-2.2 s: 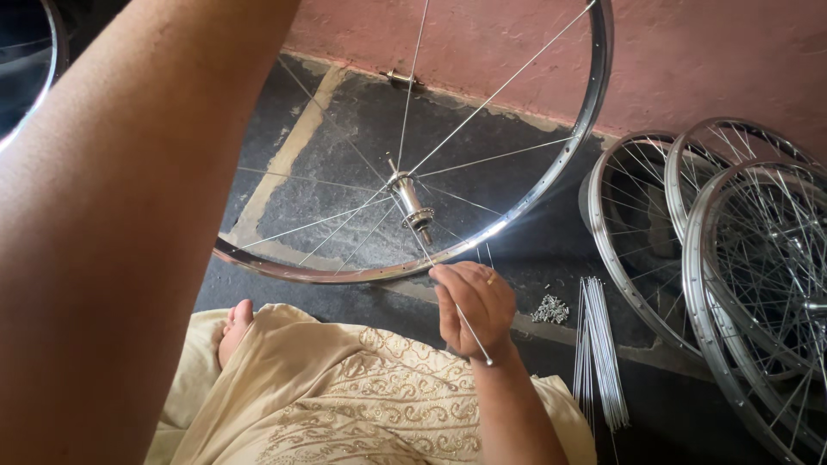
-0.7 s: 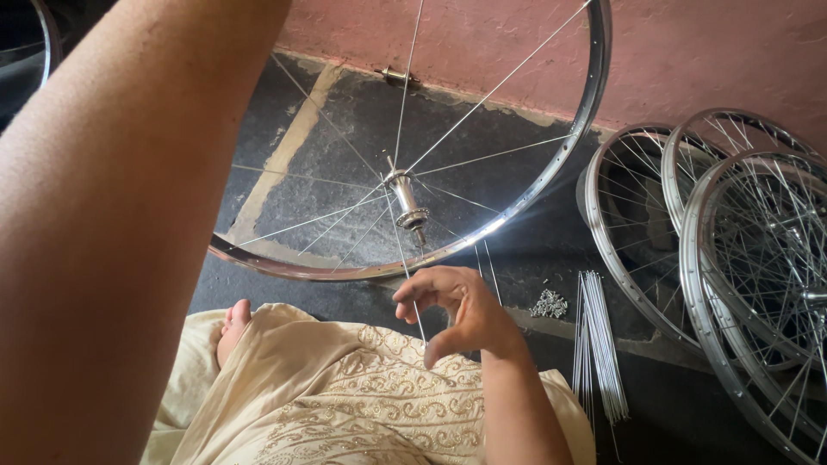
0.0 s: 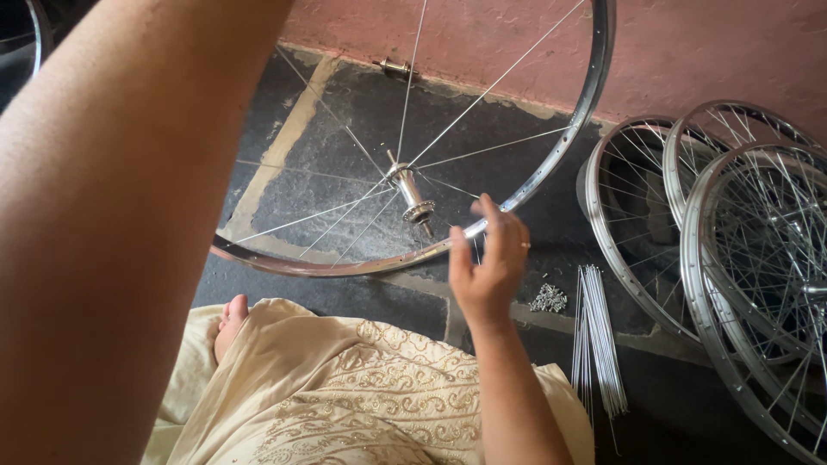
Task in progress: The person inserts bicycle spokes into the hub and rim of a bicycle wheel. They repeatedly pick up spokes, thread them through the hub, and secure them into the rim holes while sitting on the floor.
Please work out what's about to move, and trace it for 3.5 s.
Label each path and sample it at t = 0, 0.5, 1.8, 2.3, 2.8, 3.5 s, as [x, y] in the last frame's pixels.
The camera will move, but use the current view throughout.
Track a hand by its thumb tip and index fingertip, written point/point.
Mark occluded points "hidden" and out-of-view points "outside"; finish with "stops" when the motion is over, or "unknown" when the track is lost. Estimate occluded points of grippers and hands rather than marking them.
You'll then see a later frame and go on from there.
partly laced silver bicycle wheel with hub: [394, 136] [381, 136] [334, 132] [357, 126] [371, 129] [421, 113]
thin steel spoke: [369, 187] [356, 159] hidden hidden hidden hidden
left hand: [254, 309]/[248, 309] [253, 313]/[240, 309] [269, 298]/[243, 284] [268, 284]/[238, 261] [320, 68]/outside [280, 172]/[252, 156]
right hand: [457, 227]/[487, 197] [400, 235]/[414, 204] [466, 236]/[495, 204] [468, 235]/[466, 215] [504, 236]/[493, 218] [522, 231]/[515, 215]

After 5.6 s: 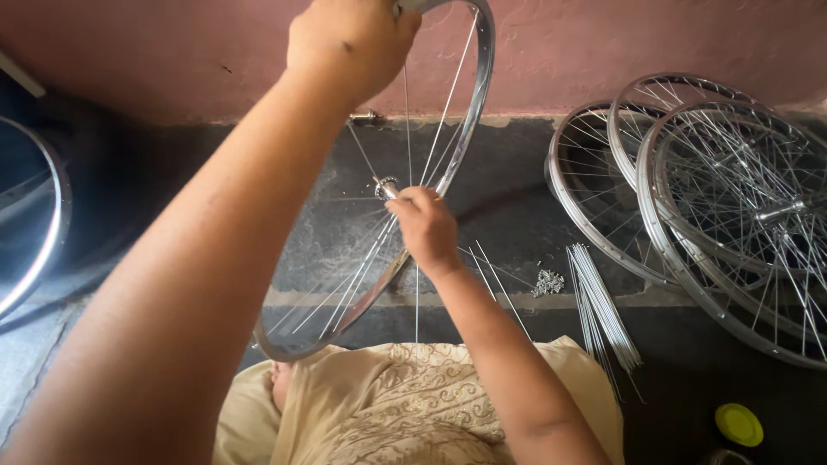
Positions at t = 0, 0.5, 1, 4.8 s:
right hand: [402, 208]/[394, 201] [454, 231]/[461, 215] [379, 253]/[371, 232] [378, 281]/[375, 252]

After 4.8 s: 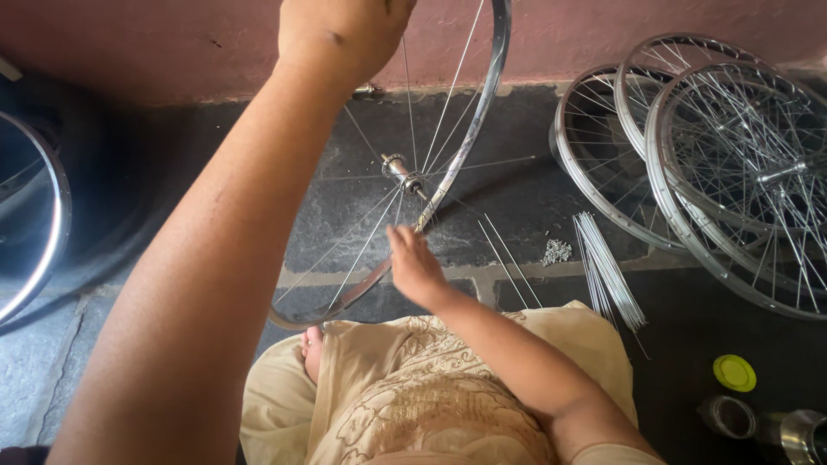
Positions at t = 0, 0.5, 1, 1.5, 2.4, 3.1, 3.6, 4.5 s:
partly laced silver bicycle wheel with hub: [392, 160] [393, 159] [395, 164] [380, 187] [388, 169] [360, 202] [355, 194] [341, 163]
left hand: outside/[381, 6] [418, 7]/outside [424, 16]/outside [388, 104]/[382, 27] [351, 249]/[275, 157] [303, 320]/[309, 239] [278, 334]/[262, 235] [223, 254]/[227, 167]
right hand: [392, 254]/[388, 225] [408, 137]/[401, 119] [406, 133]/[398, 95] [389, 132]/[403, 149] [396, 161]/[390, 156] [395, 244]/[390, 235] [559, 248]/[562, 239] [541, 238]/[538, 237]

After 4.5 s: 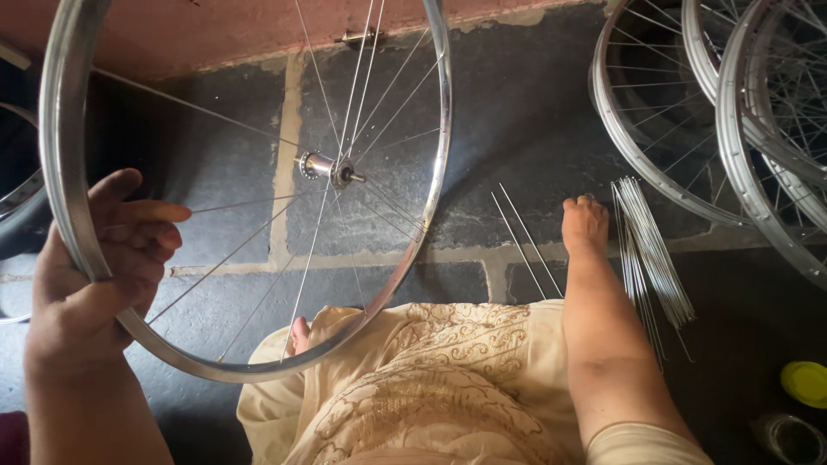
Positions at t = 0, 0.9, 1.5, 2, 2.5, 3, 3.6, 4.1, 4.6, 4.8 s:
partly laced silver bicycle wheel with hub: [278, 161] [344, 187] [360, 203] [364, 206] [359, 209] [322, 232] [324, 226] stops
small metal spoke nipple: hidden hidden hidden hidden [500, 314] [371, 304] [375, 284] [366, 286] [383, 293] [390, 288]
left hand: [136, 290]/[132, 188] [413, 274]/[385, 221] [417, 263]/[437, 254] [415, 267]/[435, 263] [414, 259]/[432, 252] [407, 254]/[428, 244] [412, 251]/[431, 243] [406, 245]/[427, 230] [411, 265]/[427, 241] [416, 255]/[436, 244]
right hand: [571, 201]/[569, 201] [413, 412]/[404, 407] [429, 422]/[421, 415] [450, 417]/[442, 412] [514, 332]/[509, 313] [389, 309]/[367, 303] [391, 289]/[378, 282] [385, 294]/[363, 287] [422, 328]/[376, 303] [431, 315]/[380, 298]

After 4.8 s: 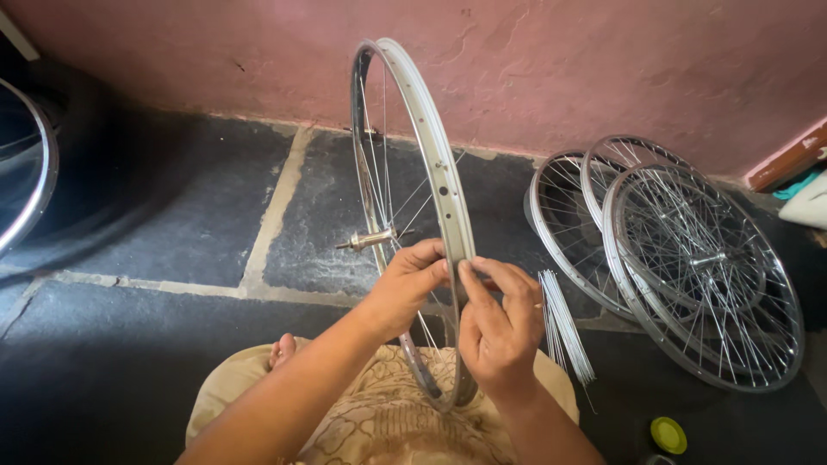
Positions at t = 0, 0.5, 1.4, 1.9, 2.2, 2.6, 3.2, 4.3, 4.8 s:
partly laced silver bicycle wheel with hub: [407, 229] [405, 229] [409, 230] [408, 228] [409, 227] [412, 230] [419, 227] [372, 202] [391, 198]
left hand: [452, 265]/[464, 261] [449, 266]/[463, 256] [441, 268]/[455, 262] [443, 269]/[455, 259] [444, 269]/[462, 262] [447, 275]/[458, 273] [451, 272]/[458, 265] [288, 258]/[312, 186] [313, 242]/[341, 181]
right hand: [479, 290]/[463, 263] [477, 292]/[463, 264] [471, 375]/[502, 346] [470, 374]/[503, 348] [471, 372]/[504, 346] [472, 382]/[478, 349] [471, 380]/[480, 348] [399, 312]/[390, 291] [393, 273]/[387, 245]

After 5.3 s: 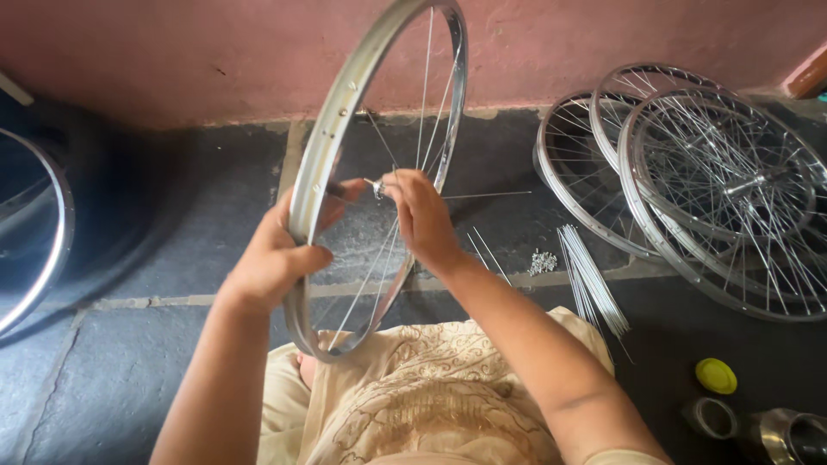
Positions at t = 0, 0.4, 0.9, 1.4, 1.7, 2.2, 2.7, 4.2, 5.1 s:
partly laced silver bicycle wheel with hub: [377, 183] [379, 195] [383, 205] [371, 204] [369, 220] [375, 217] [356, 194] [412, 200] [416, 205]
small metal spoke nipple: [314, 189] [322, 227] [322, 277] hidden hidden hidden hidden hidden hidden
left hand: [323, 263]/[342, 185] [334, 293]/[352, 220] [330, 334]/[351, 267] [356, 337]/[338, 286] [349, 275]/[349, 218] [331, 356]/[321, 284] [289, 305]/[287, 212] [474, 272]/[456, 219] [451, 278]/[459, 287]
right hand: [392, 198]/[386, 185] [390, 196]/[376, 172] [391, 191]/[404, 175] [389, 208]/[383, 202] [370, 233]/[364, 227] [388, 278]/[382, 266] [525, 281]/[528, 264] [443, 376]/[443, 365] [458, 409]/[460, 399]

